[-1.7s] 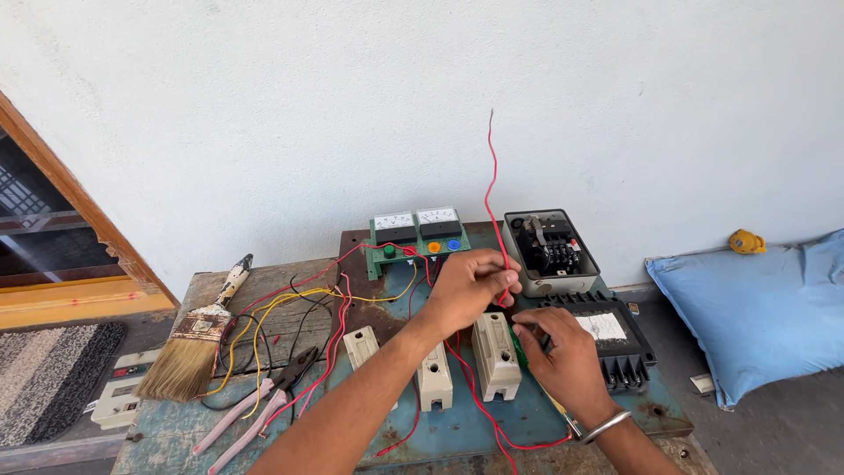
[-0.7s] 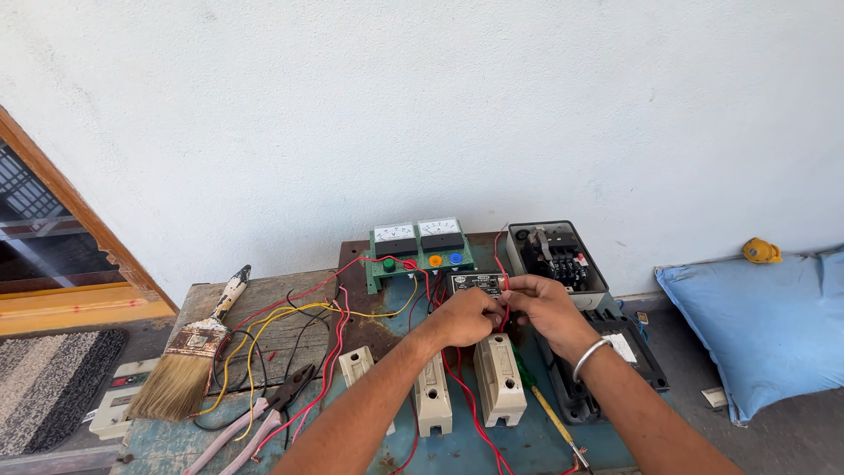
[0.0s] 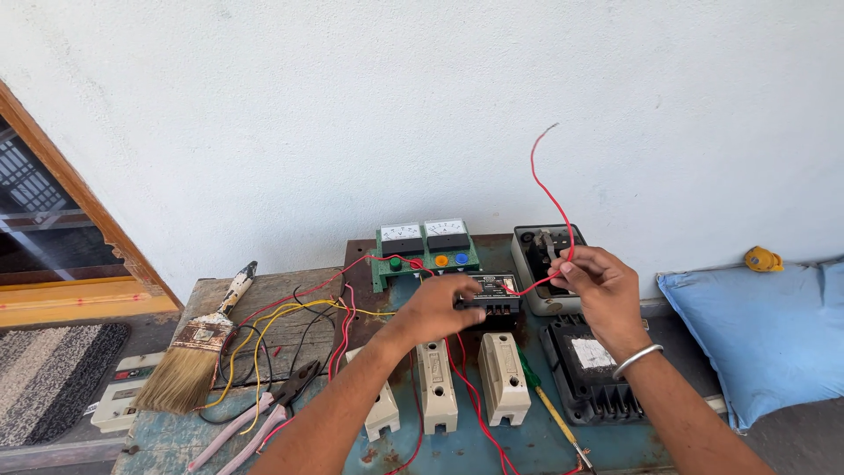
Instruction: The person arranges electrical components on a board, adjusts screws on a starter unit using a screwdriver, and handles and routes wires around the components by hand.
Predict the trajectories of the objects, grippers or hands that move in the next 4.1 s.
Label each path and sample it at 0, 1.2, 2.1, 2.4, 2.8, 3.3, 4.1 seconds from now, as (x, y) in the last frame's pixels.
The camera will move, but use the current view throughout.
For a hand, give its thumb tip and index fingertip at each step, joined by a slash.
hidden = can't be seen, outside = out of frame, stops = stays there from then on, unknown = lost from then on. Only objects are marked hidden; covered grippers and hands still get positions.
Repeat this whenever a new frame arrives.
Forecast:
short loose red wire: (567, 227) (573, 277) stops
long wavy red wire: (475, 402) (475, 402) (475, 402) (475, 402) (473, 381) (448, 350) (313, 304)
red wire with frayed copper tip: hidden hidden hidden hidden hidden (450, 395) (356, 290)
yellow wire: (303, 305) (303, 305) (303, 305) (303, 305) (327, 338) (370, 328) (324, 295)
left hand: (479, 313)/(478, 293) (475, 342)/(434, 326) (435, 328)/(423, 316) (423, 314)/(415, 299) (434, 293)/(433, 296) (417, 258)/(412, 263) (318, 313)/(291, 319)
right hand: (564, 262)/(560, 253) (569, 300)/(565, 293) stops

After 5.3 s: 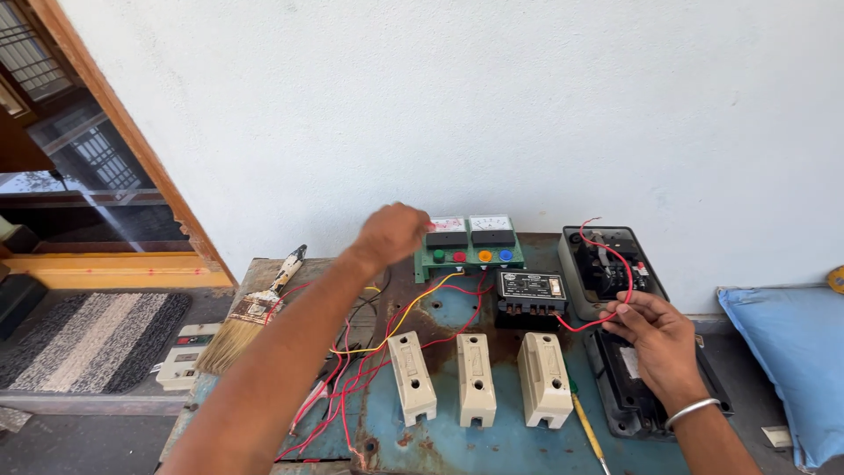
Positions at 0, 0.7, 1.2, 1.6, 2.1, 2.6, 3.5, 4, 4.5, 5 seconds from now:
short loose red wire: (629, 277) (667, 243) (599, 262) (593, 348) (569, 296) (583, 294) (626, 296) (667, 308) (614, 352) (503, 386)
thin red wire: (343, 402) (343, 402) (343, 402) (338, 418) (364, 330) (344, 264) (420, 349) (424, 383) (453, 400) (432, 354)
left hand: (422, 232)/(426, 232) (369, 242)/(355, 265) (368, 397)/(338, 390) (318, 453)/(345, 428) (369, 290)/(381, 305) (312, 185)/(345, 199) (400, 275)/(438, 294) (399, 305)/(429, 323) (409, 328)/(439, 354) (378, 323)/(413, 350)
right hand: (623, 305)/(617, 295) (662, 298)/(662, 287) (645, 306)/(640, 306) (644, 324)/(634, 319) (624, 322)/(616, 314) (638, 325)/(631, 319) (655, 348)/(639, 339) (672, 336)/(666, 318) (622, 363)/(610, 304) (475, 343)/(478, 340)

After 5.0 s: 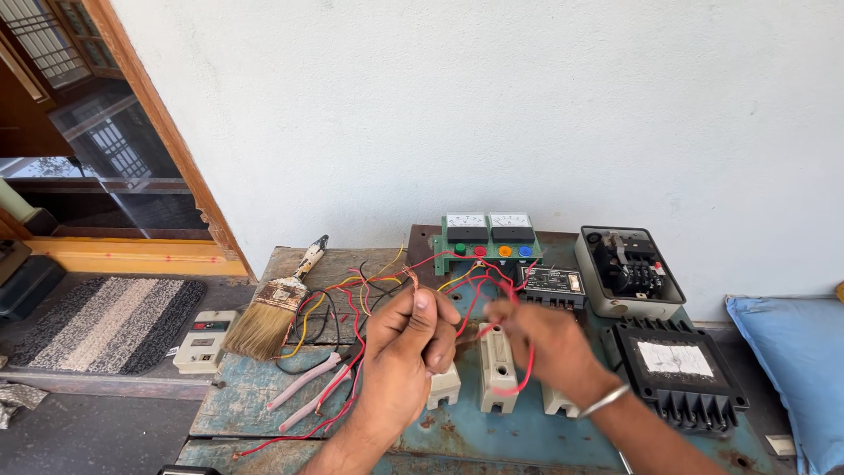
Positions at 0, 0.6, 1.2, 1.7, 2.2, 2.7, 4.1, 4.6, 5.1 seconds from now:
short loose red wire: (527, 363) (570, 214) (575, 298) (572, 298) (579, 303) (613, 304) (612, 307) (664, 305) (718, 294)
long wavy red wire: (351, 389) (351, 389) (351, 389) (351, 389) (351, 389) hidden (453, 320) (431, 383) (417, 370)
red wire with frayed copper tip: hidden hidden hidden hidden hidden hidden (505, 355) (412, 370) (440, 329)
yellow wire: (448, 284) (448, 284) (448, 284) (448, 284) (448, 284) (448, 284) (464, 285) (404, 348) (411, 378)
thin red wire: (462, 330) (493, 364) (521, 393) (521, 393) (521, 393) (521, 393) hidden hidden hidden
left hand: (420, 294)/(451, 321) (590, 451)/(582, 416) (484, 290)/(484, 286) (376, 259)/(373, 261) (369, 350)/(371, 313) (500, 302)/(450, 252) (488, 263)/(480, 268) (446, 327)/(439, 332) (393, 371)/(372, 375)
right hand: (501, 322)/(505, 319) (527, 215)/(560, 226) (558, 341)/(572, 348) (558, 344)/(576, 349) (555, 348)/(579, 354) (563, 351)/(598, 354) (566, 348)/(599, 360) (651, 336)/(672, 347) (663, 323)/(693, 334)

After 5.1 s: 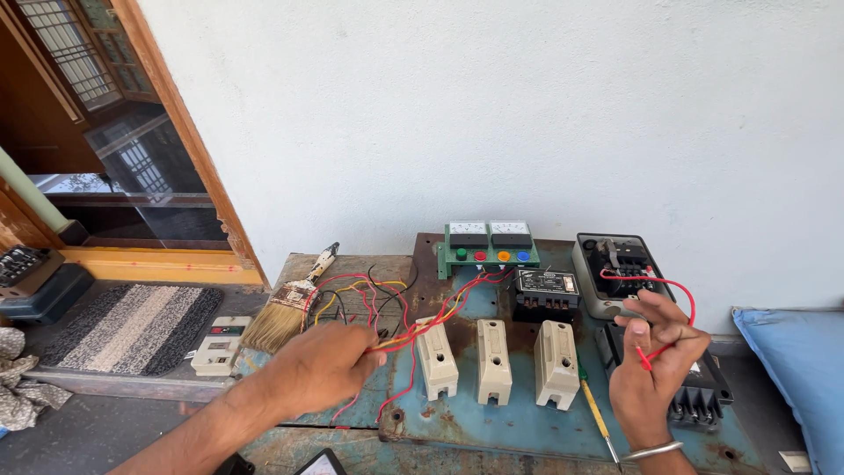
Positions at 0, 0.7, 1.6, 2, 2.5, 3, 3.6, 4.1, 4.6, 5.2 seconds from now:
short loose red wire: (683, 290) (496, 295) (568, 240) (630, 242) (556, 269) (541, 238) (579, 244) (615, 276) (620, 300) (620, 259)
long wavy red wire: (396, 339) (389, 293) (364, 252) (390, 260) (417, 217) (491, 184) (645, 215) (705, 276) (719, 307) (682, 228)
red wire with frayed copper tip: (429, 322) (423, 288) (565, 237) (620, 277) (565, 229) (547, 196) (587, 227) (640, 298) (631, 329) (595, 239)
yellow wire: (389, 344) (398, 293) (352, 262) (361, 309) stops
left hand: (385, 358)/(366, 363) (384, 305)/(376, 299) (305, 256)/(293, 256) (287, 243)/(274, 249) (403, 209)/(381, 218) (477, 242)/(483, 242) (498, 256)/(498, 253) (421, 262)/(409, 280) (528, 257)/(529, 265) (465, 324)/(491, 316)
right hand: (634, 318)/(663, 328) (464, 293)/(483, 276) (612, 192)/(623, 206) (671, 217)/(691, 241) (555, 233)/(582, 242) (533, 226)/(561, 217) (588, 225)/(611, 233) (674, 274)/(684, 284) (675, 310)/(684, 320) (631, 212)/(637, 229)

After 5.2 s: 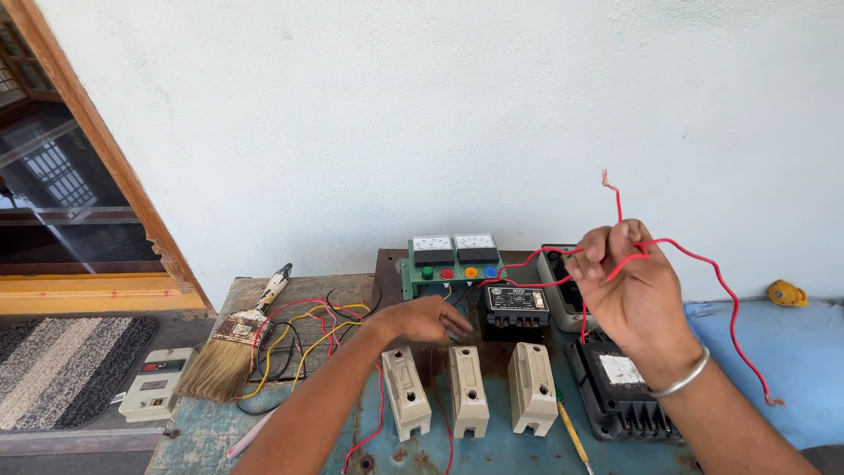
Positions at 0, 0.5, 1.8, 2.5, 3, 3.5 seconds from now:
short loose red wire: (609, 276) (593, 271) (607, 408) (617, 399) (619, 423) (617, 405)
green-handled screwdriver: (567, 422) (567, 422) (567, 422) (558, 401) (644, 318) (573, 293)
long wavy red wire: (673, 244) (662, 254) (438, 187) (416, 172) (521, 154) (617, 157)
red wire with frayed copper tip: (587, 257) (580, 246) (448, 203) (439, 196) (456, 369) (456, 369)
left hand: (441, 340)/(467, 329) (530, 295)/(518, 295) (432, 243)/(442, 263) (429, 234)/(448, 248) (463, 221)/(477, 221) (564, 206)/(572, 217)
right hand: (619, 226)/(626, 244) (619, 225)/(616, 242) outside (562, 420)/(551, 411) (629, 336)/(613, 333) (559, 317)/(564, 313)

